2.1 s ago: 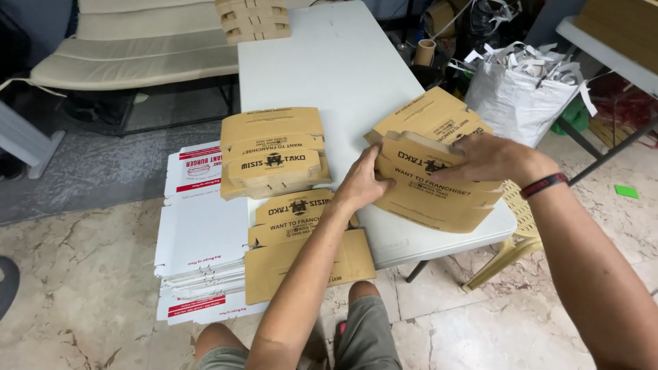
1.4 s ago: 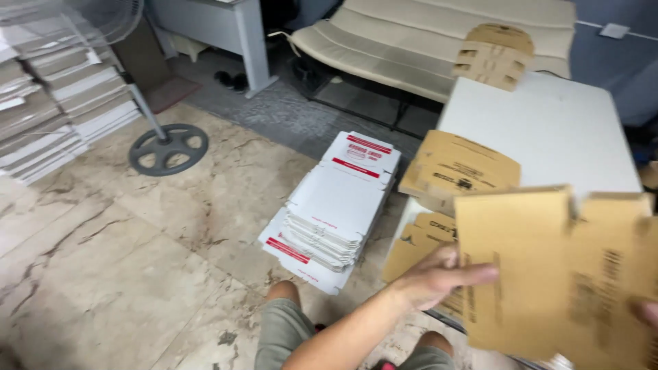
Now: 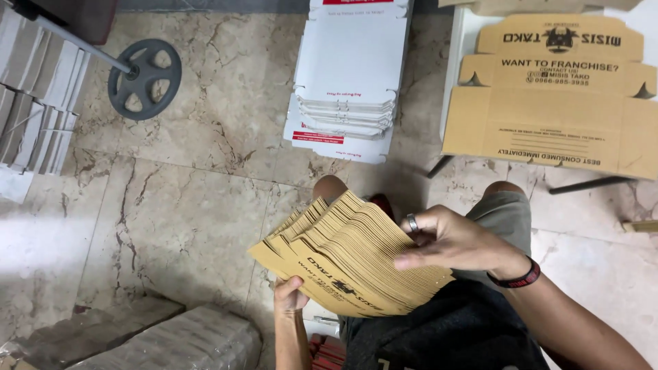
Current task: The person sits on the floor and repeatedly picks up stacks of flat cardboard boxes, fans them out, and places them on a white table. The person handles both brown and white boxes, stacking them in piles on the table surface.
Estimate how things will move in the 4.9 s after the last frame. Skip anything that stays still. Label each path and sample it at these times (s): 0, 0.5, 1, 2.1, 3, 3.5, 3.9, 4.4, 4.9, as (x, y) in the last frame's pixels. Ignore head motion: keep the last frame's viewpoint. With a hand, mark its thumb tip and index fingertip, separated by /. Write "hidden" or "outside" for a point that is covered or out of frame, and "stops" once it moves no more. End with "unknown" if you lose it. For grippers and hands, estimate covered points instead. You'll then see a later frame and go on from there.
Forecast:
bundle of flat brown boxes: (350, 257) (353, 270) (344, 241) (342, 270) (353, 256) (370, 248) (364, 247) (368, 238) (375, 249)
right hand: (398, 267)/(402, 264) (409, 282)/(382, 264) (361, 203)/(364, 214) (391, 248)/(364, 239) (412, 214)/(383, 201) (391, 255)/(408, 256) (387, 243)/(384, 238) (390, 246)/(380, 230) (394, 255)/(434, 241)

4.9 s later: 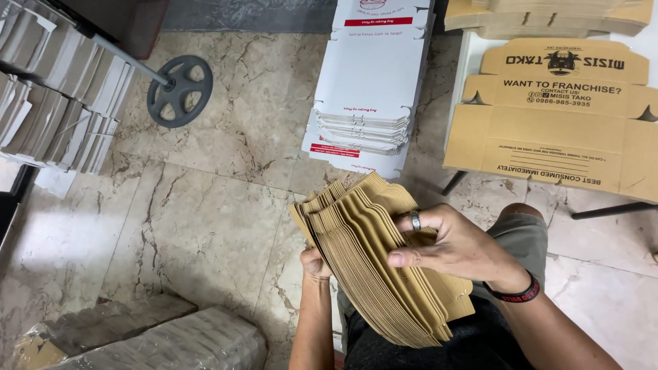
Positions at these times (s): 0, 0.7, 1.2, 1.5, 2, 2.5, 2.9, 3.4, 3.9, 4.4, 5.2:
bundle of flat brown boxes: (378, 259) (376, 253) (380, 260) (384, 261) (381, 260) (372, 248) (380, 256) (380, 256) (363, 243) (368, 251) (368, 254)
right hand: (388, 261)/(428, 249) (416, 237)/(389, 209) (390, 276)/(411, 259) (393, 275)/(422, 257) (404, 256)/(393, 210) (385, 268)/(390, 220) (386, 279)/(392, 223) (389, 258)/(386, 195) (389, 268)/(380, 191) (388, 270)/(379, 195) (387, 277)/(374, 206)

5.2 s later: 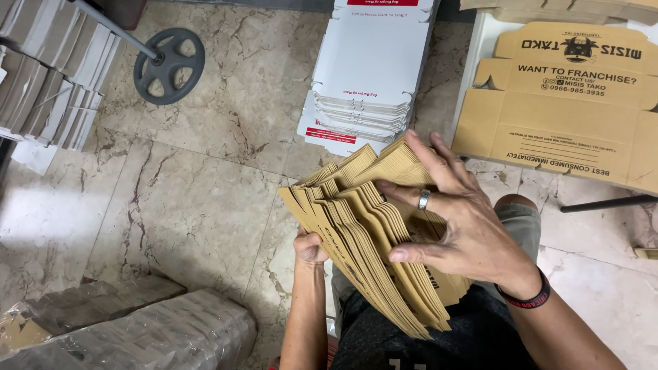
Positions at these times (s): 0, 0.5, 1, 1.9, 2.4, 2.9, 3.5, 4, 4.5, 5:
bundle of flat brown boxes: (370, 236) (372, 239) (373, 235) (368, 231) (412, 228) (401, 128) (607, 95) (581, 107) (550, 124) (639, 52)
thin stack of flat brown boxes: (565, 103) (565, 103) (565, 103) (565, 103) (565, 103) (565, 103) (565, 103) (565, 103) (547, 130) (645, 43)
right hand: (394, 259)/(383, 186) (393, 253)/(381, 187) (403, 218)/(369, 192) (378, 271)/(387, 269) (478, 273)/(464, 264) outside outside outside (655, 143)/outside outside

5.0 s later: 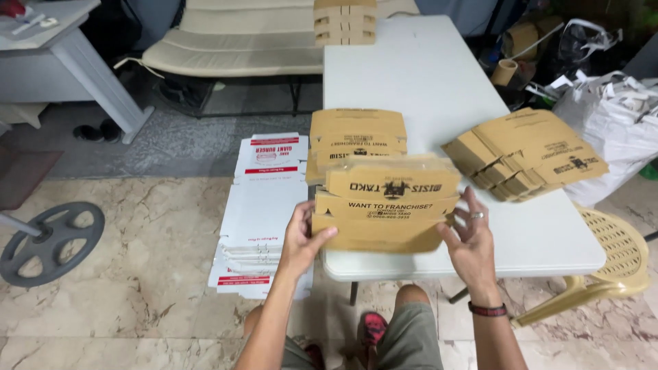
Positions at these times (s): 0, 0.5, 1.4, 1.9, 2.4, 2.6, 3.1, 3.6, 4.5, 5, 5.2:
bundle of flat brown boxes: (385, 206) (382, 213) (364, 108) (355, 122) (357, 135) stops
thin stack of flat brown boxes: (385, 201) (383, 206) (364, 109) hidden hidden hidden hidden hidden hidden hidden hidden
thick stack of flat brown boxes: (528, 152) (528, 152) (528, 152) (528, 152) (528, 152) (528, 152) (528, 152) (528, 153) (531, 158) (551, 143) (582, 147)
left hand: (339, 233)/(322, 203) (344, 238)/(319, 193) (320, 123)/(316, 111) (315, 121)/(287, 103) (376, 91)/(353, 108) (379, 91)/(355, 109) (470, 105)/(456, 96) (514, 133)/(490, 125) (512, 135)/(502, 121) (565, 127)/(551, 120) (585, 143)/(574, 132)
right hand: (437, 229)/(467, 192) (423, 228)/(438, 194) (418, 112)/(420, 114) (435, 133)/(428, 141) (347, 178)/(353, 184) (347, 176)/(351, 181) (582, 203)/(570, 209) (574, 162)/(585, 172) (569, 177)/(573, 186) (594, 174)/(578, 173) (617, 185)/(605, 181)

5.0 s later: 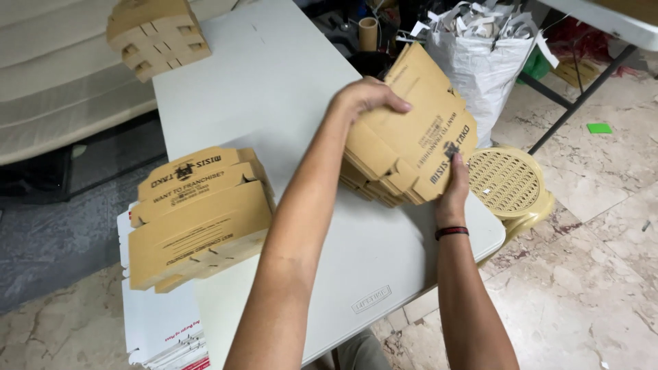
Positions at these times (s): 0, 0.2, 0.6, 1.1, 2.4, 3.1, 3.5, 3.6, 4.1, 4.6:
thick stack of flat brown boxes: (409, 128) (435, 130) (355, 259) (244, 307) (245, 304) (255, 298) (255, 297) (257, 296) (262, 294) (261, 292)
left hand: (410, 115)/(399, 103) (432, 133)/(422, 117) (297, 333)/(273, 286) (204, 349)/(169, 303) (225, 336)/(180, 299) (227, 334)/(179, 294) (224, 336)/(178, 295) (224, 335)/(178, 295) (225, 336)/(177, 294) (229, 332)/(182, 293)
right hand: (459, 149)/(447, 148) (480, 164)/(470, 157) (417, 268)/(415, 245) (246, 330)/(238, 259) (243, 276)/(284, 293) (301, 266)/(264, 271) (308, 244)/(320, 253) (330, 241)/(331, 247) (330, 258)/(334, 254) (303, 299)/(284, 299)

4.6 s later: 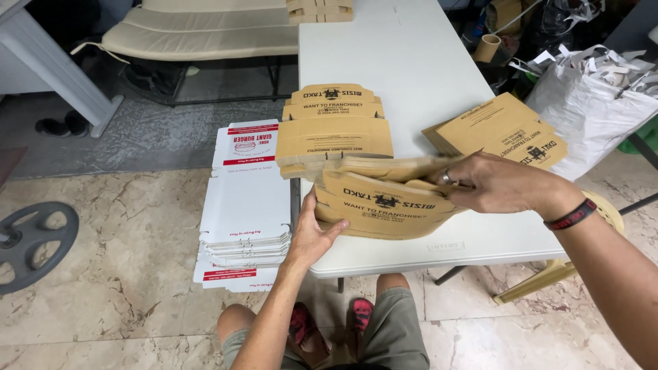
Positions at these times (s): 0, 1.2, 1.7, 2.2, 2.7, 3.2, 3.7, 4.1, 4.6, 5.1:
thick stack of flat brown boxes: (387, 198) (391, 198) (390, 199) (390, 198) (386, 200) (391, 198) (392, 203) (396, 203) (389, 203) (362, 256)
left hand: (346, 221)/(319, 182) (349, 226)/(332, 199) (350, 224)/(332, 198) (351, 224)/(331, 196) (352, 224)/(332, 194) (352, 229)/(329, 188) (353, 232)/(327, 187) (347, 231)/(328, 195) (347, 233)/(333, 197) (248, 274)/(271, 227)
right hand: (444, 198)/(423, 197) (440, 193)/(411, 170) (470, 173)/(467, 166) (456, 170)/(471, 176) (425, 201)/(410, 170) (448, 210)/(471, 160) (434, 214)/(438, 187) (530, 173)/(489, 191) (366, 205)/(379, 166) (382, 254)/(437, 244)

